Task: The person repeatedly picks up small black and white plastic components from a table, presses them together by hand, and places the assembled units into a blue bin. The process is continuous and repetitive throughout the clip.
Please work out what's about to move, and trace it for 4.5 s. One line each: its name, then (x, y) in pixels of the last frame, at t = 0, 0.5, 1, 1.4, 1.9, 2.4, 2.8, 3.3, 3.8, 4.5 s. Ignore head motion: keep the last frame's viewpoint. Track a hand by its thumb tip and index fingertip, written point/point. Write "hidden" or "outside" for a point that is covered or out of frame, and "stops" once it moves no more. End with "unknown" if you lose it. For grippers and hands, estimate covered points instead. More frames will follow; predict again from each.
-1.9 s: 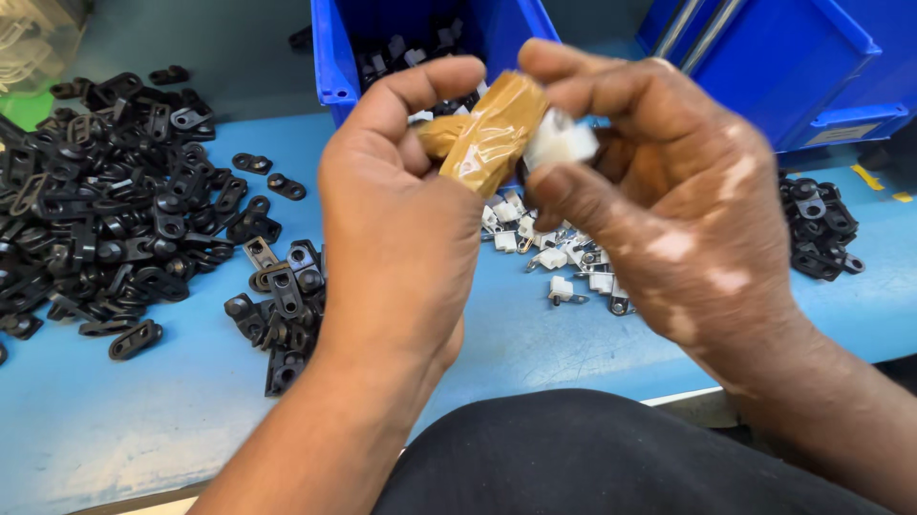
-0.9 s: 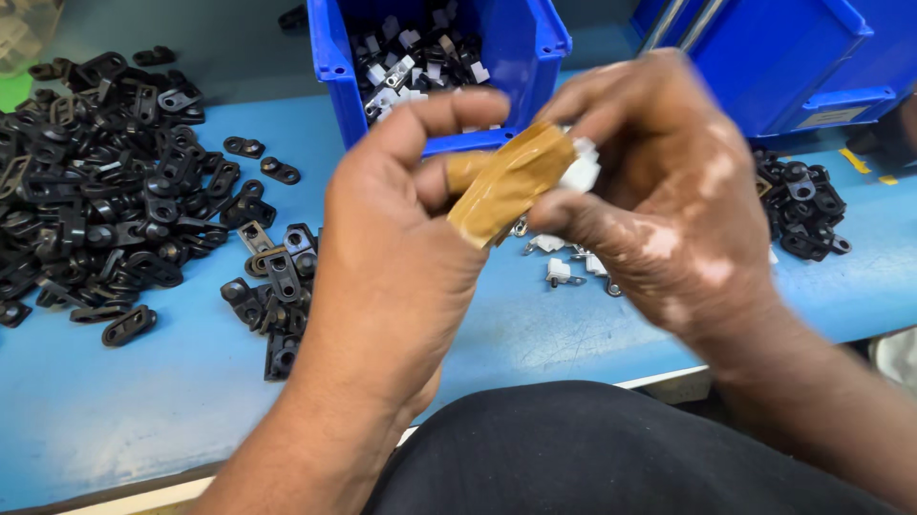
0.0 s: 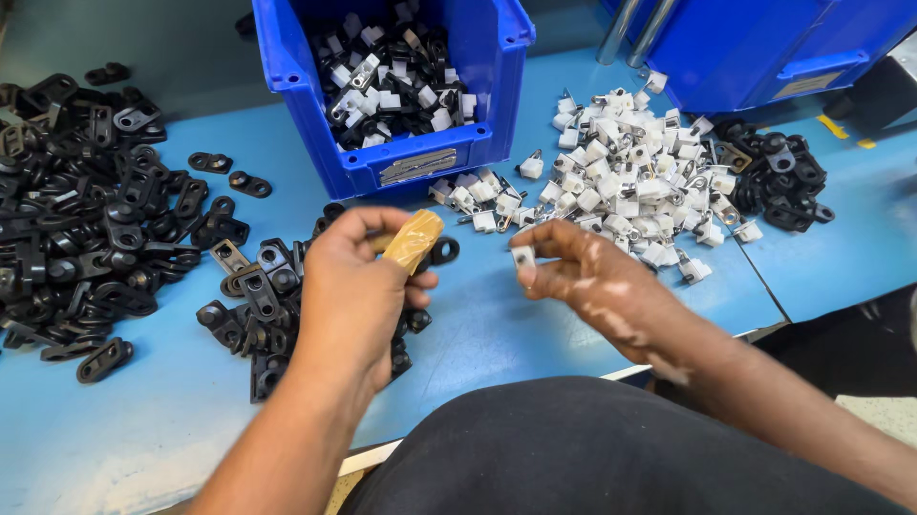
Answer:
white plastic block with metal tab: (523, 259) (475, 210) (451, 219) (442, 155) (439, 168) (461, 129) (461, 132) (484, 135) (432, 218) (440, 123)
black oval plastic link: (440, 252) (466, 253) (419, 229) (405, 167) (416, 250) (401, 174) (407, 164) (395, 140) (420, 148) (425, 102)
left hand: (416, 250)/(415, 226) (436, 242)/(439, 204) (396, 207)/(431, 225) (408, 225)/(391, 129) (406, 215)/(391, 112) (366, 188)/(364, 130) (349, 193)/(344, 139) (376, 174)/(333, 94) (392, 216)/(364, 132) (399, 327)/(407, 285)
right hand: (525, 277)/(521, 261) (483, 232)/(480, 192) (462, 231)/(438, 186) (436, 175)/(428, 144) (427, 222)/(469, 144) (419, 184)/(490, 119) (400, 168)/(442, 120) (414, 130)/(432, 123) (385, 264)/(431, 166) (473, 211)/(464, 150)

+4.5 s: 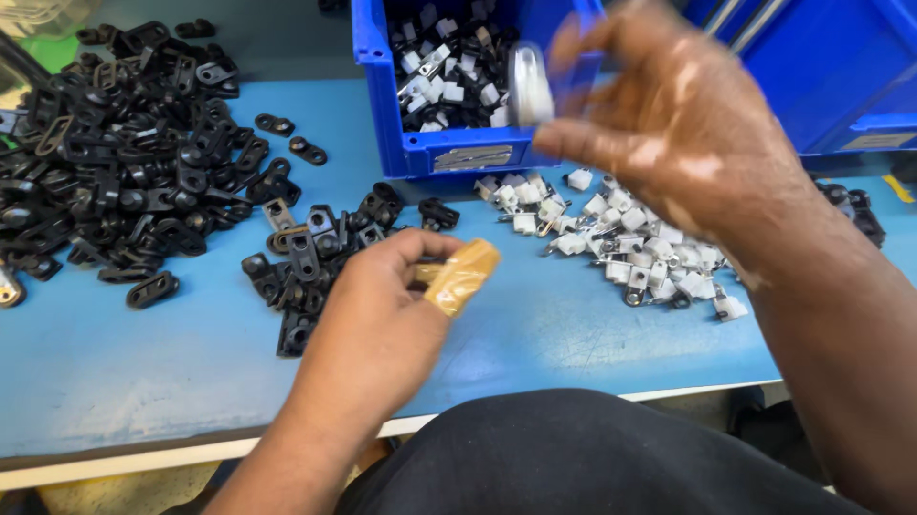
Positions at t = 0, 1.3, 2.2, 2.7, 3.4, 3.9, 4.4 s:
white plastic block with metal tab: hidden (479, 263) (542, 212) (550, 186) (532, 181) (538, 136) (563, 98)
black oval plastic link: hidden (401, 231) (456, 218) (483, 220) (498, 206) (522, 173) (535, 122)
left hand: (457, 290)/(468, 253) (382, 240)/(399, 201) (445, 264)/(476, 200) (462, 195)/(484, 184) (460, 181)/(498, 198) (508, 198)/(493, 132) (513, 125)/(514, 60)
right hand: (551, 187)/(548, 129) (484, 267)/(487, 250) (538, 231)/(542, 197) (549, 214)/(557, 165) (543, 192)/(531, 146) (531, 150)/(532, 120) (565, 140)/(584, 61)

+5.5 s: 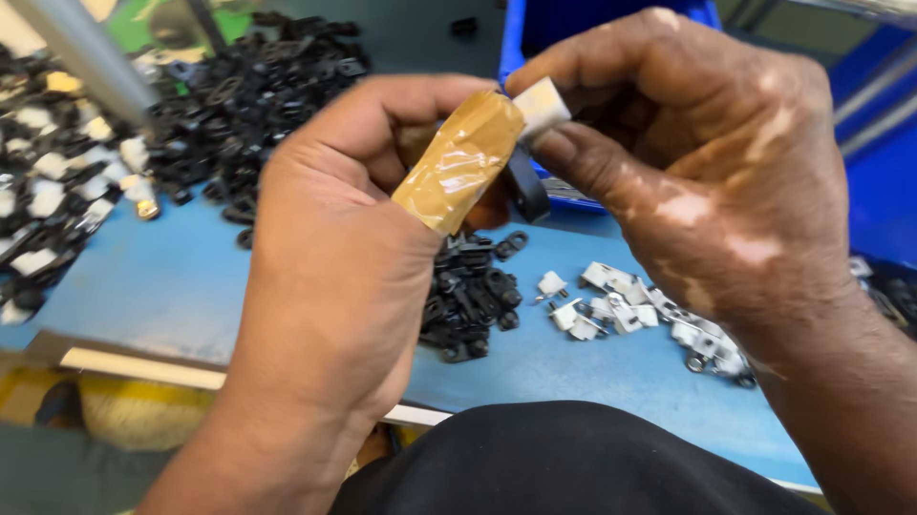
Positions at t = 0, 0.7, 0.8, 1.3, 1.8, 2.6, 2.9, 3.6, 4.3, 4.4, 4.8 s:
white plastic block with metal tab: (539, 109) (556, 116) (613, 94) (761, 112) (772, 80) (834, 113) (715, 147) (740, 172) (754, 153) (759, 161) (688, 138)
black oval plastic link: (524, 180) (522, 179) (569, 129) (696, 149) (697, 136) (739, 97) (695, 110) (721, 150) (742, 123) (742, 134) (677, 106)
left hand: (481, 152)/(492, 120) (507, 127)/(496, 79) (534, 118)/(528, 72) (610, 166)/(642, 93) (730, 78)/(721, 16) (696, 114)/(694, 52) (676, 91)/(677, 44) (651, 175)/(668, 120) (658, 190)/(686, 177) (678, 175)/(702, 163) (615, 174)/(644, 173)
right hand: (540, 140)/(539, 94) (541, 155)/(588, 86) (601, 147)/(646, 89) (727, 151)/(803, 115) (725, 121)/(804, 79) (772, 96)/(785, 90) (697, 172)/(743, 123) (696, 218)/(773, 159) (713, 173)/(781, 142) (713, 161)/(773, 122) (656, 165)/(711, 127)

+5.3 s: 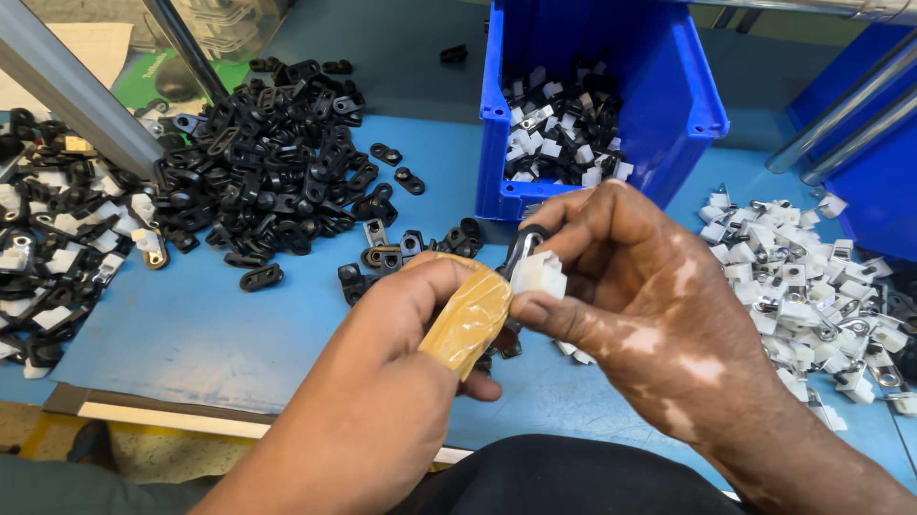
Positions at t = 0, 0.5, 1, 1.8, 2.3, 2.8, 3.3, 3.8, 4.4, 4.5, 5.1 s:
white plastic block with metal tab: (537, 278) (575, 231) (634, 339) hidden hidden hidden hidden hidden hidden hidden hidden
black oval plastic link: (523, 252) (554, 214) (612, 327) hidden hidden hidden hidden hidden hidden hidden hidden
white plastic block with metal tab: hidden hidden hidden (564, 299) (594, 218) (556, 196) (481, 193) (632, 178) (717, 146) (703, 134) (730, 137)
black oval plastic link: hidden hidden hidden (539, 234) (518, 246) (498, 257) (436, 254) (578, 209) (688, 154) (672, 167) (671, 161)
left hand: (484, 321)/(530, 302) (501, 249)/(523, 225) (518, 310)/(523, 299) (524, 255)/(545, 226) (493, 234)/(502, 216) (461, 238)/(475, 231) (389, 236)/(414, 225) (540, 188)/(576, 198) (673, 173)/(713, 104) (659, 172)/(684, 97) (639, 146)/(682, 75)
right hand: (520, 301)/(553, 247) (561, 274)/(602, 219) (623, 343)/(625, 286) (558, 323)/(558, 286) (584, 229)/(593, 211) (557, 206)/(556, 170) (474, 204)/(479, 159) (631, 207)/(644, 164) (707, 168)/(707, 135) (701, 172)/(718, 124) (704, 181)/(770, 133)

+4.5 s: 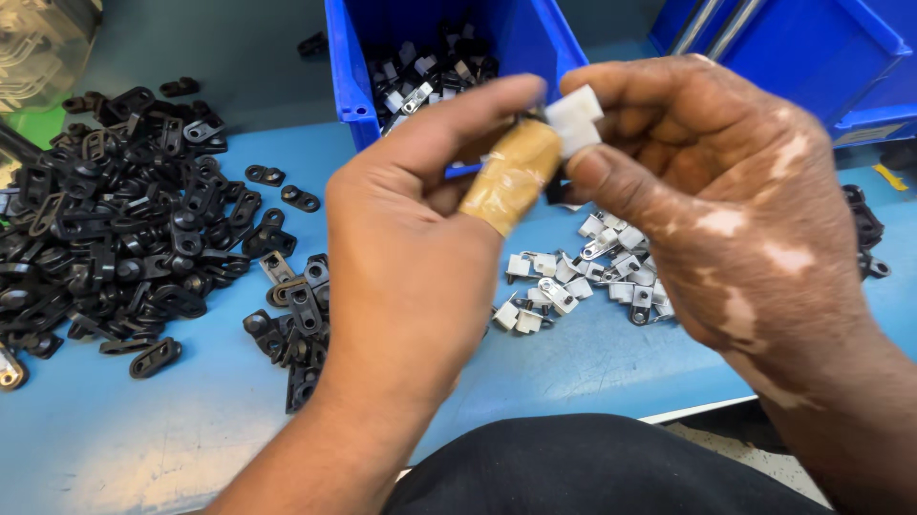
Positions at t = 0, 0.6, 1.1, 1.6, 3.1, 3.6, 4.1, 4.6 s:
white plastic block with metal tab: (575, 120) (599, 124) (619, 122) (669, 79) (617, 179) (621, 179) (542, 296) hidden
black oval plastic link: (553, 160) (549, 159) (569, 167) (582, 94) (606, 157) (625, 141) (513, 285) hidden
black oval link with round knob: (264, 175) (264, 175) (264, 175) (264, 175) (264, 175) (264, 175) (264, 175) (303, 136)
black oval link with round knob: (299, 199) (299, 199) (299, 199) (299, 199) (299, 199) (299, 199) (299, 199) (320, 189)
left hand: (541, 169)/(547, 84) (514, 147)/(537, 63) (553, 146)/(542, 113) (556, 96)/(539, 63) (612, 125)/(604, 78) (585, 133)/(589, 85) (410, 205)/(444, 220) (326, 165)/(307, 142)
right hand: (581, 162)/(587, 105) (585, 176)/(636, 112) (568, 150)/(643, 100) (605, 97)/(616, 76) (571, 241)/(654, 150) (584, 231)/(665, 142) (487, 294)/(483, 207) (534, 254)/(537, 221)

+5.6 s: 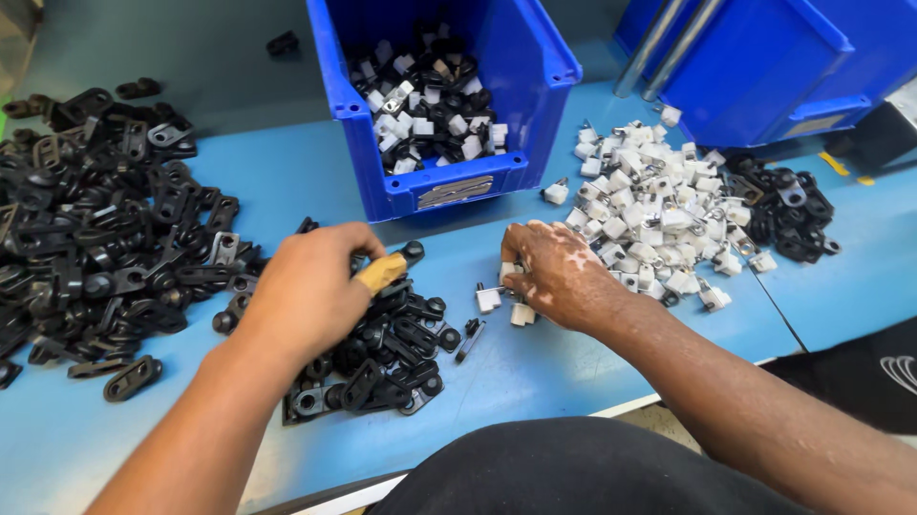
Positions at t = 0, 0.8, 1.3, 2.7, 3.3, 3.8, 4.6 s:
white plastic block with metal tab: (510, 272) (543, 253) (557, 259) (609, 238) (623, 151) (640, 143) (654, 127)
black oval plastic link: (403, 257) (511, 289) (493, 280) (546, 220) (574, 154) (588, 151) (636, 154)
left hand: (372, 270)/(374, 253) (489, 287)/(516, 243) (486, 280)/(497, 247) (522, 230)/(542, 191) (555, 154)/(578, 164) (566, 152)/(591, 164) (617, 150)/(624, 105)
right hand: (504, 283)/(515, 263) (542, 254)/(533, 242) (548, 273)/(548, 258) (596, 248)/(591, 239) (629, 169)/(637, 133) (645, 163)/(654, 129) (659, 152)/(660, 119)

